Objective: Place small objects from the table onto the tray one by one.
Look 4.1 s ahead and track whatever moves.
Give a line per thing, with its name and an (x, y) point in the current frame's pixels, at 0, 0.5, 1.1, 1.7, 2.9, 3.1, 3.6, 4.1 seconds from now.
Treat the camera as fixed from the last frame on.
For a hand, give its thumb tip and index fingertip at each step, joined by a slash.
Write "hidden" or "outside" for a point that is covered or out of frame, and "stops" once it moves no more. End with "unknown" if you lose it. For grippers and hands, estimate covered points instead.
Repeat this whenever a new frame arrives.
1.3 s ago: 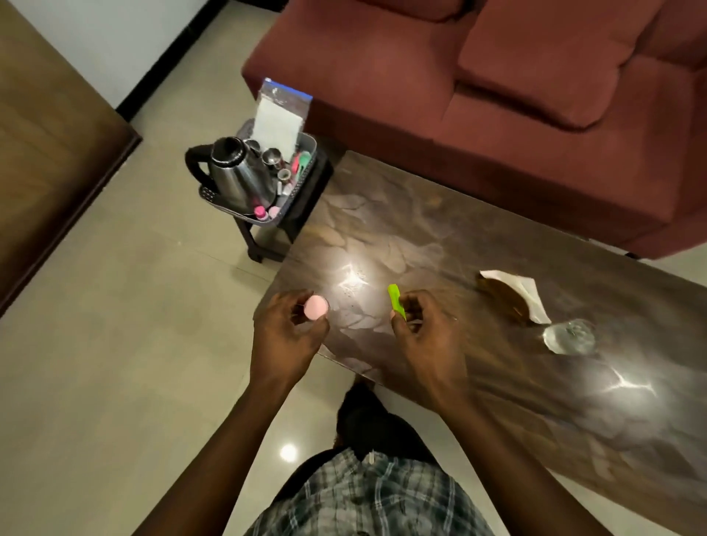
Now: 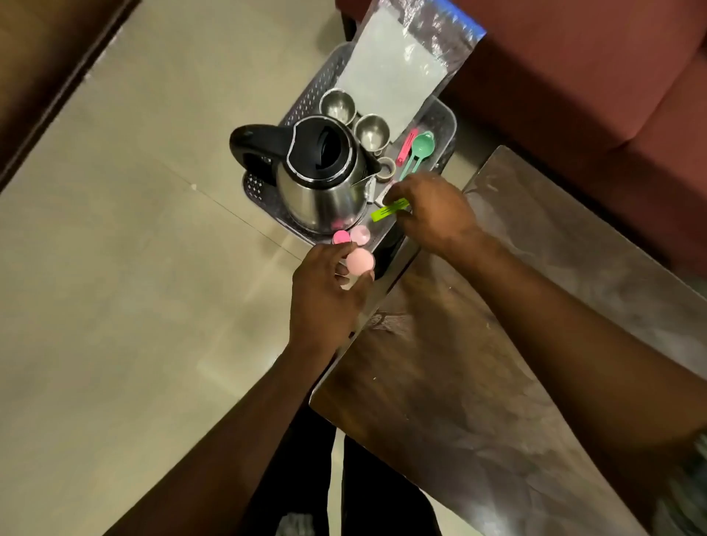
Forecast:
lime green clip: (390, 209) (376, 216) (382, 214) stops
small bottle with pale pink cap: (359, 262) (358, 250) (370, 243) (379, 212) (382, 187) stops
left hand: (372, 270)/(355, 244) (366, 259)/(350, 235) (379, 252)/(364, 227) (376, 263)/(359, 239) (368, 262)/(357, 242) (370, 256)/(362, 235) (408, 301)/(399, 265) (488, 531)/(483, 462)
right hand: (405, 216)/(386, 199) (382, 209)/(380, 195) (394, 211)/(393, 210) (382, 212)/(385, 203) (390, 188)/(398, 185) (402, 186)/(403, 176) (433, 309)/(428, 285) outside/(624, 526)

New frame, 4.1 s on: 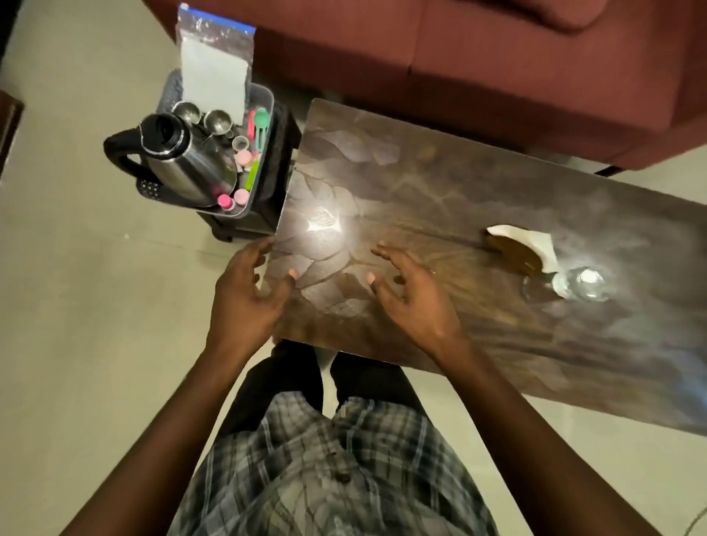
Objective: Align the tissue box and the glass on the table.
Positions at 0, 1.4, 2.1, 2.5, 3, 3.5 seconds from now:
wooden tissue holder with white tissues: (521, 249) (521, 249) (521, 249) (526, 254) (509, 236) (495, 246)
clear drinking glass: (582, 284) (582, 284) (582, 284) (582, 284) (574, 277) (560, 265)
left hand: (292, 271)/(276, 238) (607, 417)/(606, 370) (550, 284)/(559, 246) (530, 265)/(540, 229) (526, 249)/(516, 229) (526, 250)/(502, 243)
right hand: (371, 274)/(372, 246) (692, 447)/outside (607, 327)/(648, 295) (579, 304)/(621, 273) (577, 290)/(603, 265) (565, 279)/(590, 253)

